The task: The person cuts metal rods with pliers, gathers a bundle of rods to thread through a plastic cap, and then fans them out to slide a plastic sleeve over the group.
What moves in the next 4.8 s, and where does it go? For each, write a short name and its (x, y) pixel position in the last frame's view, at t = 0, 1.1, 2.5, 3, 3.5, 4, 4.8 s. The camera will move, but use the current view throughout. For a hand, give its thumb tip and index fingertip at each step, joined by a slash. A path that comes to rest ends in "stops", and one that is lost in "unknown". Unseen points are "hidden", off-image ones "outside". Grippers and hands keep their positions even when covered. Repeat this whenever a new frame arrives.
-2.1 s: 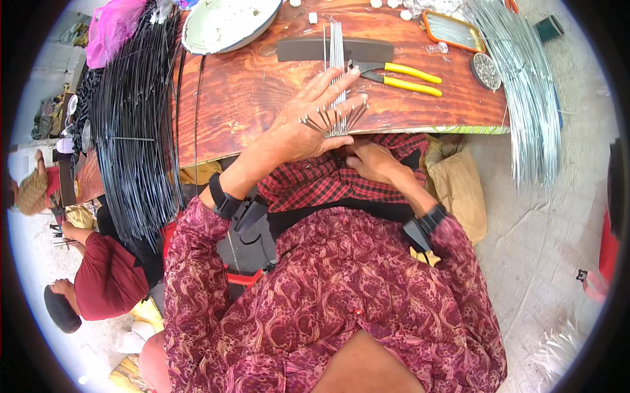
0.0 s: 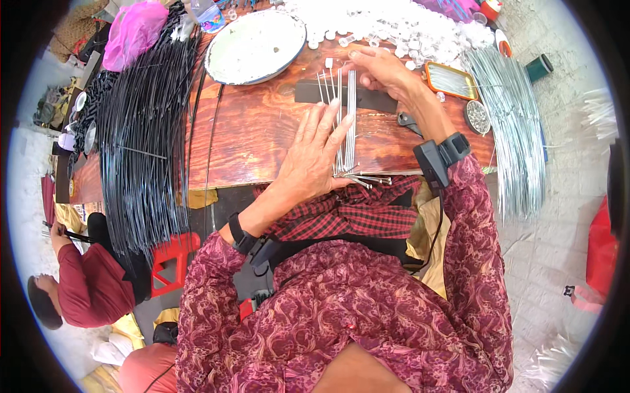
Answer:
left hand: (349, 182)/(352, 116) (342, 179)/(341, 114) (346, 178)/(339, 111) (347, 178)/(353, 113) (345, 180)/(345, 114) (344, 183)/(340, 108) (348, 185)/(345, 114)
right hand: (352, 55)/(344, 61) (354, 60)/(348, 58) (356, 61)/(346, 53) (348, 74)/(342, 67) (350, 80)/(351, 68) (351, 72)/(353, 67) (347, 68)/(335, 67)

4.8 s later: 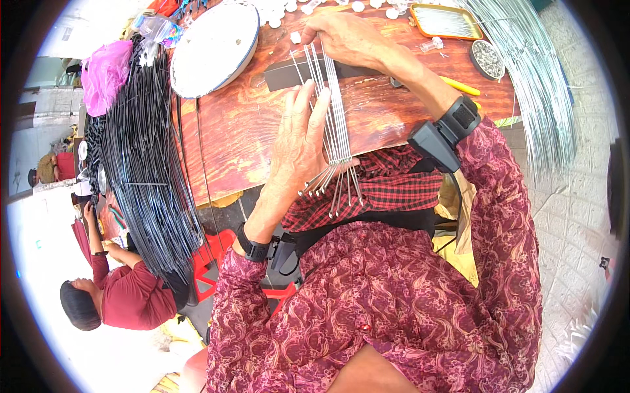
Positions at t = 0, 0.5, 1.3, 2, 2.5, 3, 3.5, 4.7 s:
right hand: (321, 36)/(308, 38) (321, 31)/(313, 29) (318, 37)/(308, 25) (328, 37)/(321, 33) (325, 36)/(326, 31) (324, 36)/(327, 32) (323, 36)/(326, 30) (330, 49)/(323, 44)

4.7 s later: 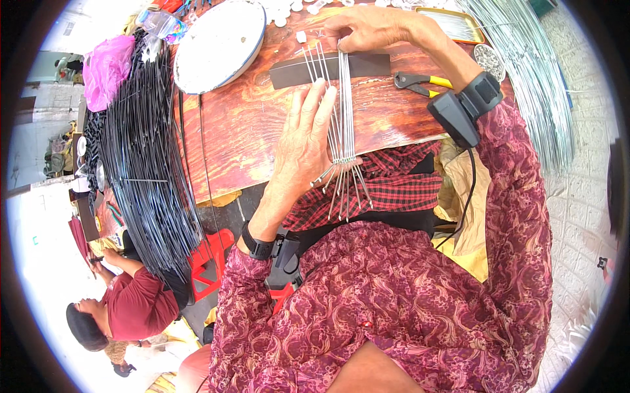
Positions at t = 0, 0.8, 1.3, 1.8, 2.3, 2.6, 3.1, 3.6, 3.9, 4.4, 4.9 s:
right hand: (336, 48)/(329, 43) (345, 45)/(311, 42) (326, 44)/(308, 42) (315, 46)/(319, 42) (333, 46)/(326, 38) (320, 42)/(299, 28) (333, 39)/(326, 31) (355, 64)/(351, 57) (351, 37)/(340, 31) (352, 31)/(336, 31) (349, 34)/(343, 32)

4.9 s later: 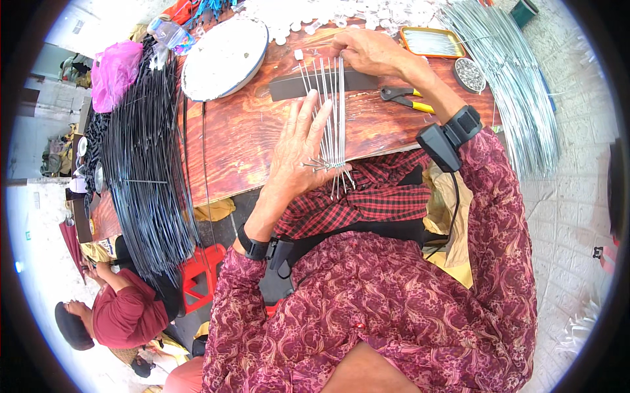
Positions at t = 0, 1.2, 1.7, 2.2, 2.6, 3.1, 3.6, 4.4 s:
left hand: (345, 167)/(329, 102) (347, 167)/(327, 100) (341, 162)/(345, 110) (344, 164)/(344, 108) (339, 175)/(330, 103) (335, 162)/(341, 137) (328, 160)/(332, 140) (327, 155)/(325, 144)
right hand: (344, 52)/(338, 51) (344, 95)/(339, 89) (344, 182)/(325, 156) (336, 168)/(337, 156) (335, 165)/(336, 154) (333, 165)/(330, 154) (332, 163)/(322, 146) (333, 161)/(340, 151)

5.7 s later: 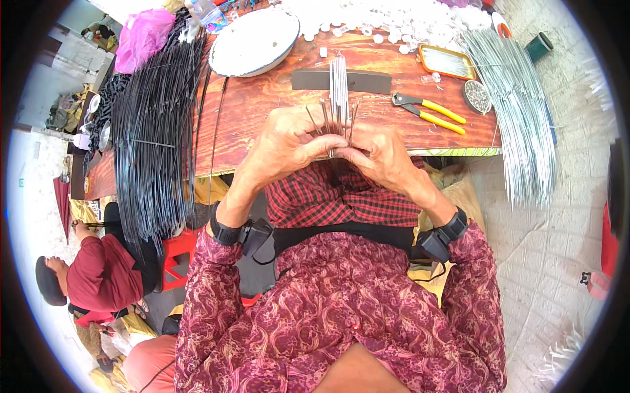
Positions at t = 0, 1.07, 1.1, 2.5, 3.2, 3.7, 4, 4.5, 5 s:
left hand: (340, 141)/(341, 126) (339, 125)/(347, 110) (338, 124)/(346, 110) (334, 117)/(334, 113) (336, 121)/(339, 111) (339, 126)/(342, 117) (338, 127)/(344, 111) (349, 138)/(351, 114) (348, 124)/(350, 115)
right hand: (340, 154)/(348, 148) (339, 151)/(340, 140) (339, 150)/(340, 139) (360, 140)/(356, 137) (351, 145)/(349, 140) (362, 135)/(361, 118) (351, 118)/(347, 96) (348, 114)/(345, 103) (347, 105)/(347, 93)

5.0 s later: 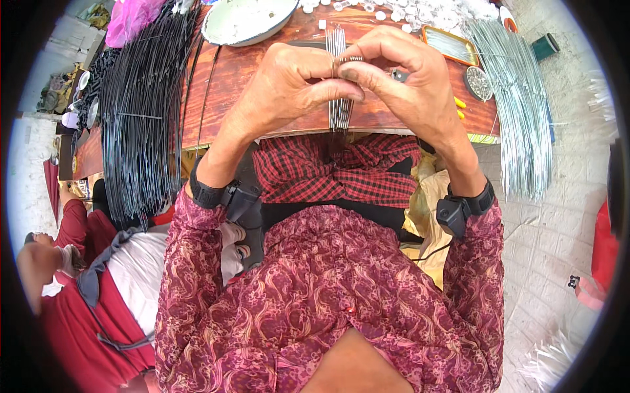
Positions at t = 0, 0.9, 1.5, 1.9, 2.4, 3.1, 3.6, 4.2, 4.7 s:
left hand: (348, 95)/(350, 86) (343, 102)/(349, 82) (338, 104)/(339, 86) (337, 105)/(339, 83) (334, 100)/(334, 76) (333, 98)/(329, 93) (330, 98)/(330, 90) (331, 102)/(328, 95) (323, 96)/(321, 90)
right hand: (350, 72)/(350, 60) (346, 64)/(348, 57) (351, 68)/(348, 58) (352, 65)/(350, 54) (342, 68)/(338, 56) (347, 69)/(347, 60) (349, 64)/(349, 56) (350, 72)/(350, 60) (360, 65)/(362, 56)

